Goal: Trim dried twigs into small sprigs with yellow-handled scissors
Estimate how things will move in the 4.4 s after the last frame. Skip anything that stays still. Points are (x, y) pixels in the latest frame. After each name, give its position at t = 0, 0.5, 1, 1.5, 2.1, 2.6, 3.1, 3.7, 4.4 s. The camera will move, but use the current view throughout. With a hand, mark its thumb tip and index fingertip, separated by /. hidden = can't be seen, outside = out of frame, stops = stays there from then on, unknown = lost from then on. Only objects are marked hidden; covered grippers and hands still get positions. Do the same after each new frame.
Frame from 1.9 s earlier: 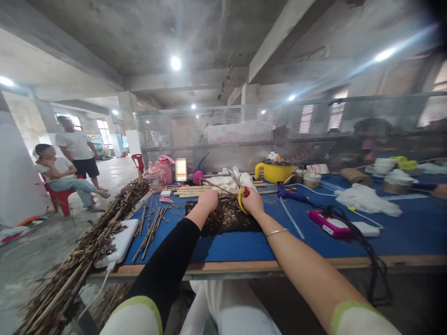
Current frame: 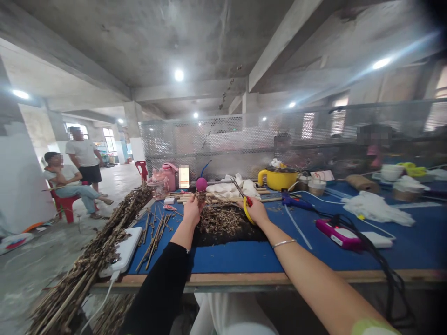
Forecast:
yellow-handled scissors: (244, 201) (223, 199) (236, 206) (234, 209) (228, 194) (229, 194) (233, 199) (234, 214) (234, 215)
thin dried twig: (199, 197) (210, 195) (213, 198) (212, 200) (216, 199) (217, 202) (218, 200) (225, 202) (225, 201)
left hand: (199, 194)/(201, 192) (208, 198)/(208, 194) (205, 202)/(206, 199) (204, 202)/(204, 200) (214, 206)/(214, 199) (216, 208)/(216, 204) (209, 204)/(211, 203) (211, 203)/(212, 202) (209, 208)/(213, 205)
right hand: (241, 204)/(244, 202) (218, 197)/(222, 203) (229, 208)/(234, 212) (229, 215)/(233, 212) (219, 201)/(221, 197) (220, 202)/(221, 197) (225, 202)/(231, 204) (226, 223)/(232, 211) (228, 221)/(236, 215)

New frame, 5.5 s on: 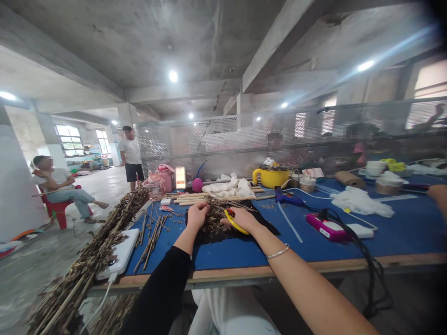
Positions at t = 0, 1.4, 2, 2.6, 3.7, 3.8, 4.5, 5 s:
left hand: (210, 207)/(211, 206) (203, 201)/(202, 197) (213, 206)/(212, 204) (210, 207)/(210, 204) stops

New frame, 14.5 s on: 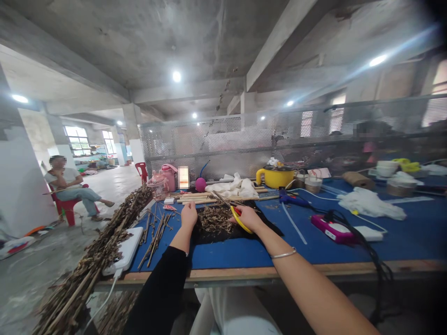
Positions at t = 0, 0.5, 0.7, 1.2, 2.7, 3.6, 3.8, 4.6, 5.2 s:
yellow-handled scissors: (234, 211) (242, 203) (243, 201) (240, 203) (244, 199) (242, 201) (235, 206) (236, 206) (239, 202)
left hand: (194, 202)/(197, 206) (202, 204)/(203, 205) (203, 202)/(204, 201) (202, 200)/(200, 196) (211, 208)/(213, 207) (216, 205)/(216, 202) (214, 201)/(216, 202) (216, 200)/(216, 203) (216, 195)/(216, 197)
right hand: (231, 220)/(235, 217) (238, 209)/(238, 205) (235, 208)/(238, 207) (231, 211)/(237, 210) (231, 206)/(238, 205) (234, 202)/(238, 208) (228, 213)/(234, 210) stops

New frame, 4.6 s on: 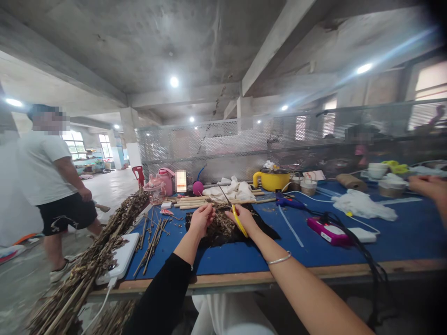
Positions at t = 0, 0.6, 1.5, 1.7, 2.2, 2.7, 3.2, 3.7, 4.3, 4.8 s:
yellow-handled scissors: (234, 210) (237, 206) (247, 203) (251, 203) (259, 201) (242, 206) (237, 203) (231, 208) (230, 211) (228, 211)
thin dried twig: (221, 207) (222, 205) (225, 204) (227, 203) (230, 205) (224, 204) (227, 229) stops
left hand: (214, 204)/(214, 207) (214, 199)/(214, 201) (188, 221)/(183, 221) (190, 222)/(187, 222) (189, 219)/(188, 220) (216, 201)/(220, 202) (222, 208)/(219, 205) (226, 213)/(222, 210) (229, 216)/(226, 215) (229, 216)/(225, 214)
right hand: (227, 214)/(232, 214) (228, 214)/(230, 215) (236, 207)/(239, 208) (239, 205)/(242, 207) (246, 201)/(248, 204) (231, 212)/(233, 214) (229, 200)/(229, 208) (223, 207)/(225, 215) (226, 212)/(226, 224) (225, 212)/(223, 225)

